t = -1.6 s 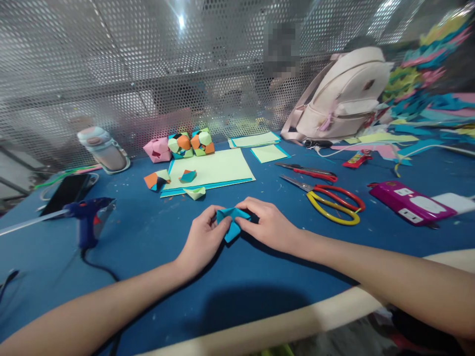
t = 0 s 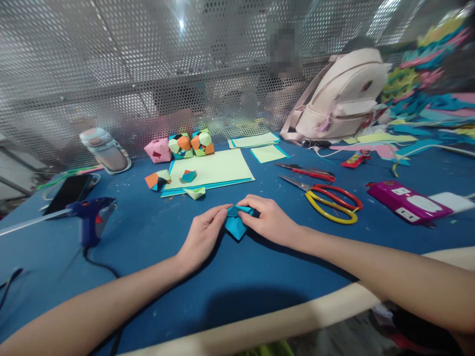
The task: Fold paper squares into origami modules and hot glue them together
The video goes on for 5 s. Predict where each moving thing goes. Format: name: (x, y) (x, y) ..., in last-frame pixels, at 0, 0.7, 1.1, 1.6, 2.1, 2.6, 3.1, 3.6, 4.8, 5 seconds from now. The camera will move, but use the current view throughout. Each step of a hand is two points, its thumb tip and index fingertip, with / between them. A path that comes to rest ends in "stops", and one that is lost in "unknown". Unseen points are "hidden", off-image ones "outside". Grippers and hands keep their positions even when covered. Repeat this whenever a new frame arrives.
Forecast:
right hand: (241, 212)/(236, 214) (239, 210)/(234, 212) (235, 211)/(235, 210) (237, 209)/(235, 209) (237, 203)/(237, 213) (237, 209)/(228, 208) (240, 203)/(226, 199) (239, 207)/(236, 210) stops

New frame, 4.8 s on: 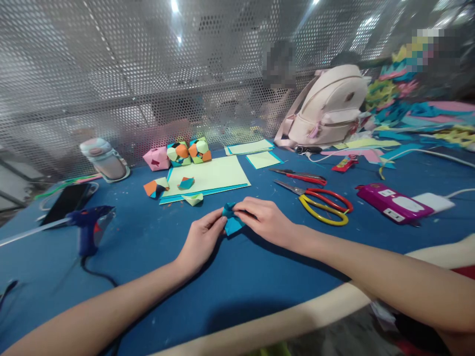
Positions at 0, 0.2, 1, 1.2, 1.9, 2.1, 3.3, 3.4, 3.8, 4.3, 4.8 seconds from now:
blue folded paper module: (233, 221) (233, 223) (231, 227) (232, 227) (234, 227) (235, 229) (235, 227) (234, 228) (233, 232) (236, 236) (237, 242)
left hand: (229, 217)/(233, 208) (229, 216)/(236, 208) (226, 215)/(230, 216) (227, 217)/(231, 218) (230, 220)/(233, 214) (229, 222)/(232, 214) (228, 218)/(235, 215) (227, 216)/(234, 216) (224, 217)/(225, 225) (230, 226)/(230, 223) (230, 229)/(230, 230)
right hand: (236, 213)/(232, 215) (237, 213)/(233, 217) (234, 219)/(232, 224) (234, 219)/(232, 223) (237, 217)/(230, 209) (235, 217)/(236, 223) (235, 213)/(234, 223) (234, 215)/(234, 223) (233, 224)/(232, 225) (238, 224)/(244, 233) (240, 231)/(245, 237)

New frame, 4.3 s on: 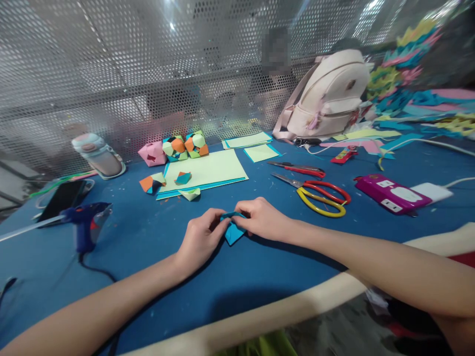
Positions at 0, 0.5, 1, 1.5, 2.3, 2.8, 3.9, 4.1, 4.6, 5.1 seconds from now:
blue folded paper module: (233, 229) (234, 236) (232, 237) (228, 233) (231, 231) (231, 224) (228, 213) (217, 212) (212, 216) (209, 219)
left hand: (227, 220)/(227, 217) (227, 223)/(227, 224) (233, 223)/(228, 228) (227, 216)/(227, 224) (227, 214)/(226, 221) (234, 219)/(228, 221) (236, 220)/(230, 212) (218, 214)/(217, 208) (207, 214)/(212, 207) (212, 220)/(215, 220)
right hand: (235, 218)/(241, 226) (237, 224)/(242, 230) (238, 225)/(242, 232) (230, 223)/(239, 229) (234, 224)/(247, 227) (232, 221)/(244, 226) (229, 210)/(235, 219) (216, 204)/(222, 214) (211, 217)/(218, 222) (216, 211)/(220, 217)

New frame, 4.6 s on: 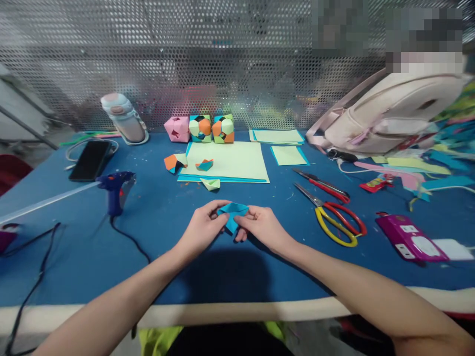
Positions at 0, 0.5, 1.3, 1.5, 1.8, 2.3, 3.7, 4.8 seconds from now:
blue folded paper module: (233, 217) (229, 218) (233, 221) (234, 222) (235, 224) (235, 225) (241, 236) (238, 230)
left hand: (230, 215)/(233, 207) (231, 219)/(233, 219) (233, 209)/(242, 216) (234, 211)/(242, 215) (229, 207)/(236, 232) (231, 209)/(234, 229) (236, 219)/(239, 229) (234, 221)/(239, 225)
right hand: (232, 218)/(237, 223) (239, 215)/(239, 219) (239, 216)/(246, 230) (240, 215)/(242, 223) (243, 211)/(242, 219) (242, 213)/(241, 220) (241, 216)/(241, 223) (241, 219)/(237, 219)

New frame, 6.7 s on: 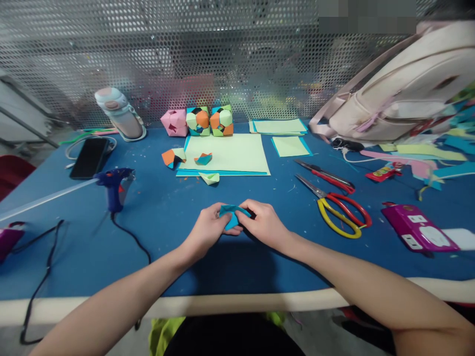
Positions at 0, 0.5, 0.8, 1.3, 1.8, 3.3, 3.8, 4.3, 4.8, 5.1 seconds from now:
blue folded paper module: (232, 216) (226, 204) (182, 172) (178, 184) (183, 195) (188, 210) (194, 216) (191, 217) (191, 225) (195, 220)
light green folded paper module: (210, 179) (210, 179) (210, 179) (203, 180) (201, 198) (190, 225) (197, 221) (194, 218) (189, 217) (194, 215)
left hand: (235, 214)/(235, 212) (226, 199)/(225, 197) (186, 168)/(188, 162) (183, 184)/(182, 181) (183, 191)/(183, 190) (195, 211)/(204, 209) (199, 216)/(208, 211) (194, 224)/(205, 208) (199, 214)/(198, 209) (199, 211)/(200, 207)
right hand: (238, 212)/(239, 217) (243, 201)/(241, 214) (244, 193)/(240, 203) (213, 188)/(207, 186) (218, 208)/(209, 209) (213, 232)/(196, 230) (214, 226)/(201, 225) (210, 223)/(200, 223) (212, 229)/(196, 226) (209, 215)/(207, 208)

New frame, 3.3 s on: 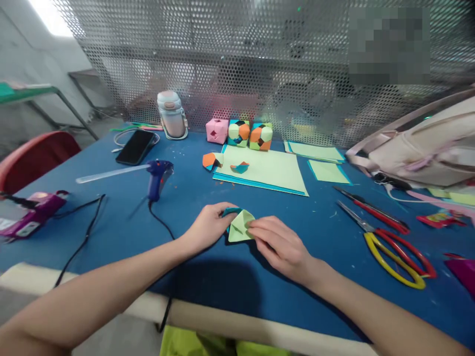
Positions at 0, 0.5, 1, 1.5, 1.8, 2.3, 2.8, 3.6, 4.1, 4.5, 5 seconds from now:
blue folded paper module: (230, 213) (236, 219) (238, 219) (235, 229) (240, 224) (249, 234) (246, 232) (243, 228) (243, 223) (236, 209) (241, 213)
light green folded paper module: (241, 227) (245, 225) (244, 221) (242, 219) (244, 218) (250, 223) (251, 221) (248, 218) (254, 214) (274, 201) (256, 205)
left hand: (238, 215)/(245, 215) (244, 220)/(252, 218) (241, 227)/(254, 214) (248, 218)/(243, 213) (247, 215)/(244, 211) (250, 214)/(256, 218) (248, 217)/(253, 220) (243, 214)/(248, 211) (245, 210)/(250, 200) (240, 202)/(238, 204) (239, 205)/(234, 206)
right hand: (259, 240)/(246, 234) (258, 235)/(246, 231) (256, 231)/(246, 229) (262, 237)/(247, 230) (259, 222)/(253, 214) (258, 221)/(255, 228) (261, 218)/(251, 220) (258, 220)/(259, 229) (266, 212)/(268, 218) (284, 198)/(287, 202) (258, 214)/(260, 216)

